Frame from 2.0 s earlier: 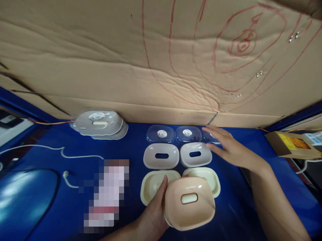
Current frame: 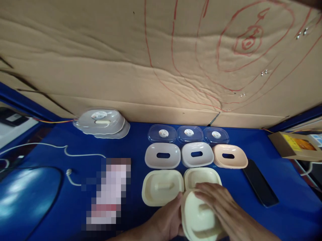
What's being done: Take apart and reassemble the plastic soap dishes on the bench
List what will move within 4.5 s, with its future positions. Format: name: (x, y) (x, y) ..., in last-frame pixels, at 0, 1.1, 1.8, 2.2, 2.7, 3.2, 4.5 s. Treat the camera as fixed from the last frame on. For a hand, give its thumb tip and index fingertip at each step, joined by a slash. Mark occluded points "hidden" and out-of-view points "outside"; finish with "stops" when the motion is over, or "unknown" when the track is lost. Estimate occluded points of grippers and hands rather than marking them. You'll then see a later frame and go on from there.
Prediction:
gray slotted soap tray: (163, 155) (163, 155) (163, 155) (163, 155) (163, 155) (161, 154) (169, 179)
cream soap dish base: (202, 215) (234, 179) (238, 178) (236, 179) (239, 180) stops
left hand: (182, 191)/(201, 195) (194, 234)/(210, 221) (197, 231)/(201, 208) (195, 222)/(200, 202) (156, 171)/(163, 163) (154, 169)/(162, 165) (173, 195)/(178, 173)
right hand: outside/(194, 199) (236, 195)/(227, 174) (236, 183)/(233, 167) (224, 173)/(218, 155) (188, 194)/(178, 188) (183, 197)/(174, 188) (187, 195)/(177, 191)

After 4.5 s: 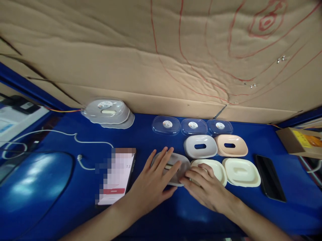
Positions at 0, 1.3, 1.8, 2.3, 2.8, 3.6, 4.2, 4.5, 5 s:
clear lid with sticker: (167, 125) (167, 125) (167, 125) (167, 125) (165, 128) (172, 160) stops
cream soap dish base: (172, 174) (174, 173) (173, 172) (173, 171) (170, 165) hidden hidden hidden hidden
left hand: (176, 183)/(181, 163) (173, 186)/(177, 161) (169, 184)/(176, 162) (167, 184)/(175, 161) (167, 179)/(169, 153) (166, 176)/(173, 149) (166, 176)/(171, 149) stops
right hand: (189, 184)/(180, 179) (189, 184)/(180, 180) (189, 184)/(180, 179) (184, 158)/(174, 148) (167, 139)/(164, 125) (177, 177)/(170, 160) (176, 175)/(169, 160) (177, 174)/(167, 161) (179, 173)/(167, 163)

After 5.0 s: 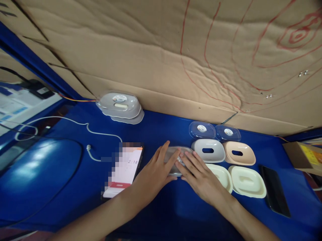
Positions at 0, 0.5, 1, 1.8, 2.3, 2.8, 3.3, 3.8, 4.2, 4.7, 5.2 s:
clear lid with sticker: (179, 161) (178, 160) (178, 161) (179, 159) (166, 135) stops
clear lid with sticker: (202, 130) (202, 130) (202, 130) (202, 130) (202, 130) (202, 130) (202, 130) (201, 146) (202, 160) (190, 168) (190, 169)
gray slotted soap tray: (178, 165) (177, 165) (177, 165) (178, 162) (166, 138) stops
gray slotted soap tray: (209, 151) (209, 151) (209, 151) (209, 151) (209, 151) (205, 150) (191, 170) (191, 176) (189, 173) stops
cream soap dish base: (217, 178) (217, 178) (217, 178) (217, 178) (206, 175) (193, 173) (191, 172) (191, 176) (188, 173) hidden hidden
left hand: (172, 175)/(179, 151) (176, 178)/(180, 150) (166, 177)/(181, 149) (168, 171)/(180, 148) (168, 157)/(176, 146) (176, 181)/(189, 173) (178, 185)/(189, 166) (177, 188)/(188, 170) (176, 187)/(188, 164) (178, 188)/(188, 153) (179, 186)/(187, 155)
right hand: (184, 175)/(175, 163) (183, 176)/(174, 163) (185, 177)/(173, 166) (194, 176)/(184, 161) (198, 192)/(197, 193) (210, 165)/(203, 156) (197, 187)/(188, 176) (200, 155)/(198, 141) (204, 174)/(201, 153) (193, 185)/(187, 167) (191, 184)/(183, 170)

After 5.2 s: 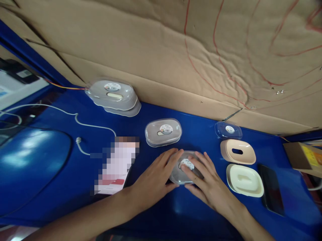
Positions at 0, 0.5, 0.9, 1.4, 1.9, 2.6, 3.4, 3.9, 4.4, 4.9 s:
clear lid with sticker: (187, 166) (187, 170) (186, 168) (187, 168) (187, 169) (187, 167) (192, 165) (193, 135) stops
gray slotted soap tray: (186, 170) (186, 173) (186, 172) (187, 172) (187, 172) (187, 170) (192, 167) (193, 138) stops
cream soap dish base: (245, 180) (245, 180) (245, 180) (245, 180) (245, 180) (245, 180) (245, 180) (245, 180) (226, 178) (189, 178)
left hand: (175, 183)/(186, 152) (178, 185)/(187, 153) (176, 185)/(187, 154) (177, 183)/(187, 154) (177, 183)/(187, 155) (173, 181)/(187, 154) (184, 183)/(171, 173) (176, 163)/(166, 147) (183, 180)/(182, 166) (174, 192)/(191, 180)
right hand: (188, 182)/(181, 168) (190, 188)/(181, 170) (189, 185)/(179, 172) (191, 186)/(182, 173) (194, 186)/(185, 173) (194, 183)/(184, 170) (194, 192)/(193, 188) (200, 175)/(194, 162) (216, 185)/(210, 176) (229, 165)/(224, 155)

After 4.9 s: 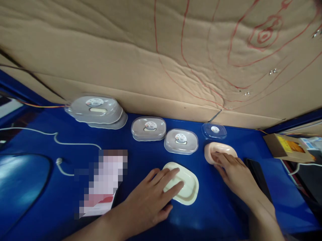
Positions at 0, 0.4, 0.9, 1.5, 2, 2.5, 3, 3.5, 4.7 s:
clear lid with sticker: (181, 140) (181, 140) (181, 140) (181, 140) (181, 140) (181, 140) (181, 140) (181, 140) (182, 151)
clear lid with sticker: (214, 131) (214, 131) (214, 131) (215, 132) (212, 152) (184, 179) (181, 181) (216, 153) (209, 131)
gray slotted soap tray: (181, 142) (181, 142) (181, 142) (181, 142) (181, 142) (181, 142) (181, 142) (181, 142) (182, 153)
peach slotted soap tray: (220, 154) (189, 179) (185, 184) (181, 184) (179, 180) (178, 182) (179, 185) (215, 155) (208, 133)
left hand: (168, 200)/(183, 185) (171, 198)/(180, 166) (176, 205)/(182, 174) (170, 199)/(181, 171) (166, 197)/(178, 166) (170, 199)/(177, 160) (171, 202)/(179, 161) (169, 187)/(176, 162) (166, 175)/(168, 150)
right hand: (218, 164)/(212, 155) (190, 198)/(180, 186) (177, 207)/(169, 194) (207, 150)/(208, 135) (209, 162)/(208, 146) (191, 198)/(183, 183) (183, 201)/(176, 187) (221, 164)/(216, 157) (190, 166)/(191, 157)

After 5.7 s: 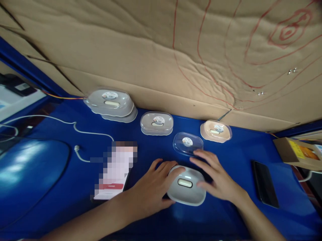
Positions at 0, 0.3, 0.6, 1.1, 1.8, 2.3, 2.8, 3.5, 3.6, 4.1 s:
clear lid with sticker: (216, 130) (216, 130) (216, 130) (216, 130) (216, 130) (216, 130) (217, 129) (219, 145) (219, 145) (223, 146)
gray slotted soap tray: (186, 185) (188, 181) (193, 188) (193, 187) (195, 168) (189, 153) (190, 146) (190, 146) (190, 146) (195, 144)
peach slotted soap tray: (216, 132) (216, 132) (216, 132) (216, 132) (216, 132) (216, 132) (216, 131) (218, 146) (218, 146) (220, 147)
cream soap dish base: (185, 184) (187, 180) (191, 187) (191, 189) (183, 196) (186, 197) (186, 179) (186, 169) stops
left hand: (170, 198)/(186, 171) (174, 198)/(185, 168) (173, 191)/(188, 168) (176, 201)/(189, 168) (168, 213)/(187, 173) (179, 216)/(184, 197) (180, 190)/(181, 183) (178, 183)/(186, 166) (178, 181)/(184, 159) (180, 179)/(184, 159)
right hand: (194, 185)/(190, 160) (192, 204)/(185, 174) (194, 194)/(188, 172) (197, 208)/(184, 185) (198, 186)/(189, 170) (194, 169)/(192, 161) (213, 147)/(213, 133) (216, 154)/(220, 139) (216, 154)/(219, 140) (217, 155)/(224, 141)

